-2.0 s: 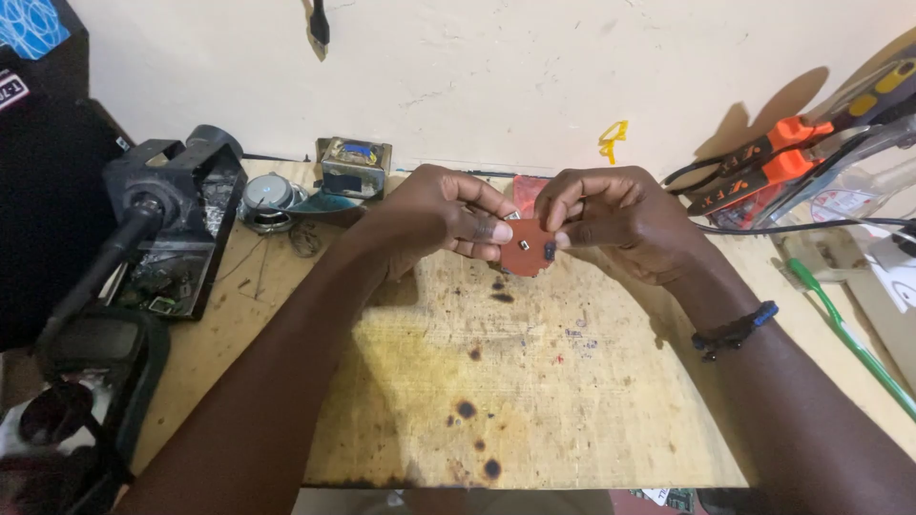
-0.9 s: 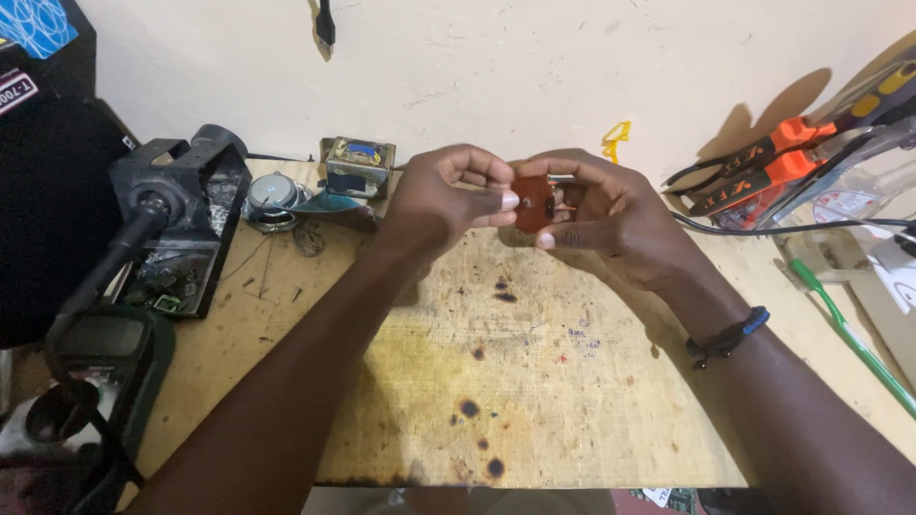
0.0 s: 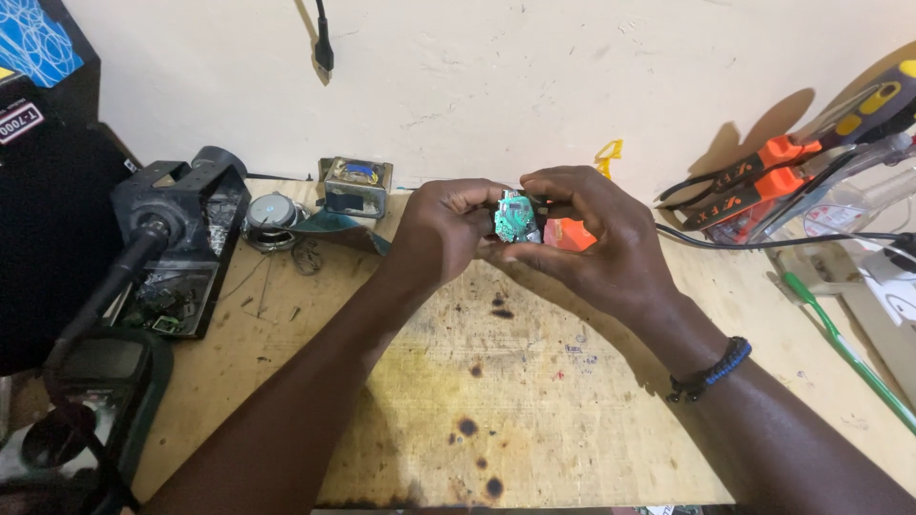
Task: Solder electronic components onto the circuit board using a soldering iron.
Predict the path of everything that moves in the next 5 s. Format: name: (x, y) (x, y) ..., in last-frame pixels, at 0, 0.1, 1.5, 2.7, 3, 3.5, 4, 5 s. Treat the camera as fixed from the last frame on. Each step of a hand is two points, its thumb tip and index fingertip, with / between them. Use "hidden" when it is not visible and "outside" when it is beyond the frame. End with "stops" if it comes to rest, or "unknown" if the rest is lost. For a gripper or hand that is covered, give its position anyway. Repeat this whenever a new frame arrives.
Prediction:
small green and brown circuit board: (515, 217) (517, 216) (572, 199) (504, 182) (508, 178) (516, 183) (504, 188) (532, 178)
left hand: (497, 218)/(532, 202) (499, 218)/(536, 198) (566, 163)/(574, 179) (499, 169)/(506, 154) (501, 168)/(510, 152) (509, 171)/(520, 156) (498, 175)/(494, 153) (514, 155)/(523, 155)
right hand: (505, 255)/(529, 183) (506, 255)/(530, 179) (559, 168)/(565, 134) outside outside outside (521, 136)/(519, 144) (553, 153)/(543, 148)

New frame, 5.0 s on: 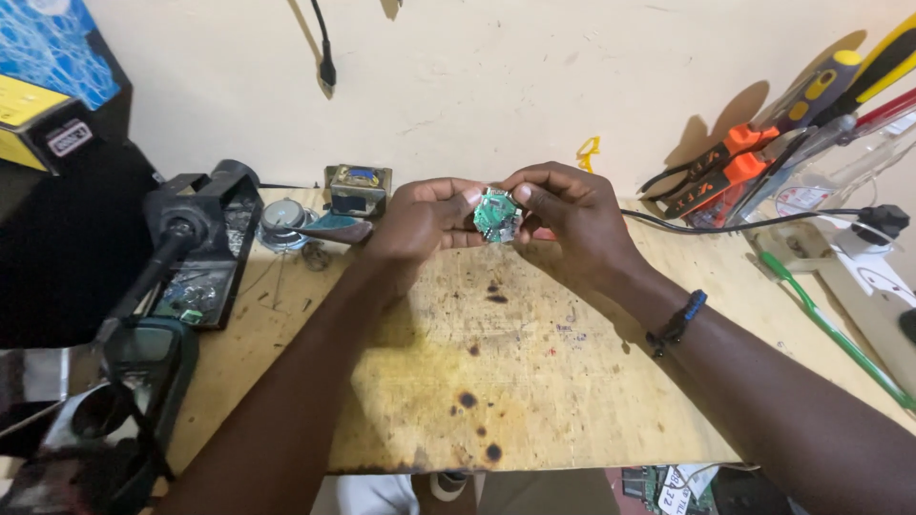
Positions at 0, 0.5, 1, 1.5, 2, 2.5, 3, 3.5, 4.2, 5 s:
left hand: (476, 193)/(488, 191) (484, 203)/(498, 207) stops

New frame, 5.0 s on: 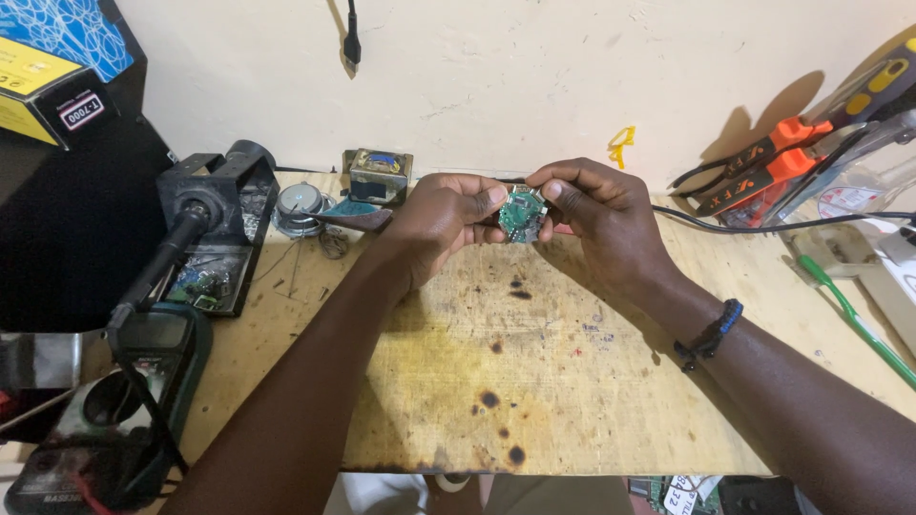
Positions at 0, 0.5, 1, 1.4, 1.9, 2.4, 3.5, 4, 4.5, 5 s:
small green and brown circuit board: (521, 213) (522, 214) (523, 214) (525, 215) (532, 210) hidden (543, 245) stops
black corded soldering iron: (178, 239) (178, 239) (178, 239) (178, 239) (178, 239) (178, 239) (660, 112) (649, 216) (625, 233) (614, 263)
left hand: (505, 189)/(518, 202) (506, 189)/(520, 202) (507, 192)/(521, 200) (511, 195)/(522, 198) (519, 203)/(528, 193) (492, 245)/(535, 190) (537, 232)/(543, 218) (523, 223)/(539, 211) (525, 222)/(540, 211) (517, 227)/(537, 215)
right hand: (548, 188)/(535, 181) (546, 188)/(532, 181) (547, 188)/(535, 181) (547, 189)/(534, 181) (547, 182)/(535, 171) (343, 221)/(314, 199) (720, 76)/(730, 88) (694, 196)/(703, 194) (657, 219)/(659, 219) (609, 256)/(617, 249)

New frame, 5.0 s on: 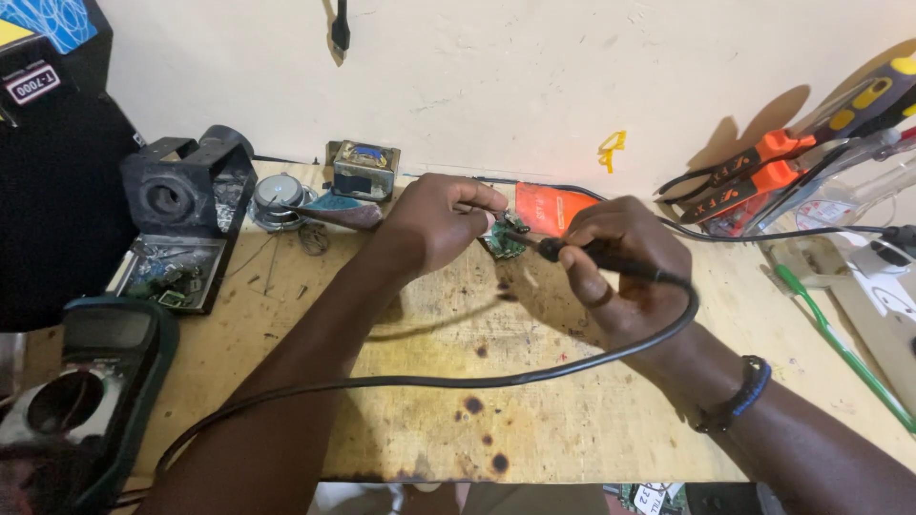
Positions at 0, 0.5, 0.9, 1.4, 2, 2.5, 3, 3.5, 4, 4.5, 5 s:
small green and brown circuit board: (505, 237) (502, 236) (503, 236) (501, 237) (499, 247) (487, 256) (502, 233) (500, 220) stops
black corded soldering iron: (570, 253) (557, 283) (556, 287) (588, 255) (573, 155) (610, 150) (606, 156) (594, 166) stops
left hand: (482, 218)/(503, 207) (481, 218)/(504, 210) (483, 220)/(506, 212) (479, 217)/(505, 208) (472, 225)/(508, 216) (596, 221)/(611, 231) (505, 263)/(503, 221) (506, 254)/(512, 203) (505, 245)/(514, 201) (507, 247)/(514, 200) (512, 250)/(515, 198)
right hand: (565, 246)/(574, 241) (553, 274)/(552, 283) (546, 284)/(544, 286) (569, 258)/(578, 254) (574, 109)/(590, 115) (622, 119)/(629, 107) (622, 125)/(628, 113) (608, 129)/(623, 128) (605, 128)/(623, 133) (603, 129)/(626, 135) (603, 137)/(620, 134)

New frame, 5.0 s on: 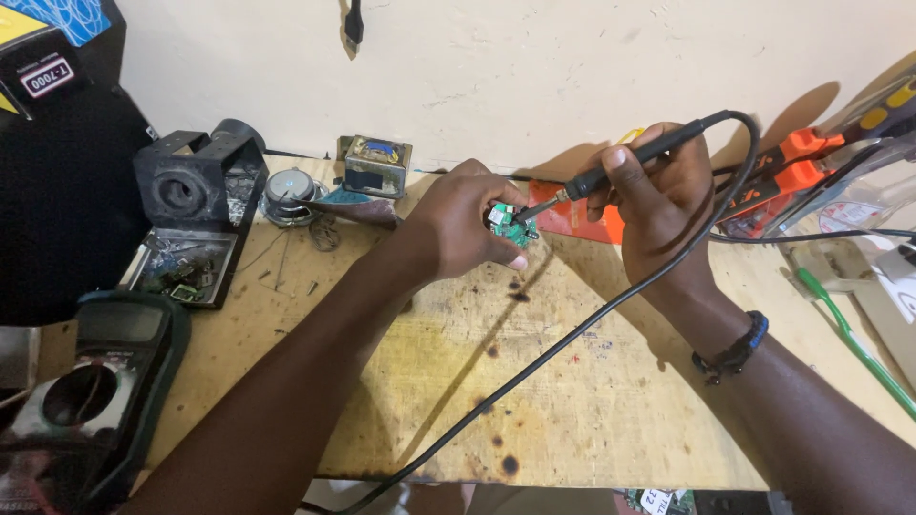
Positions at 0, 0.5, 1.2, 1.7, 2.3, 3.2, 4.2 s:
right hand: (614, 144)/(632, 142) (604, 151)/(637, 149) (607, 163)/(631, 158) stops

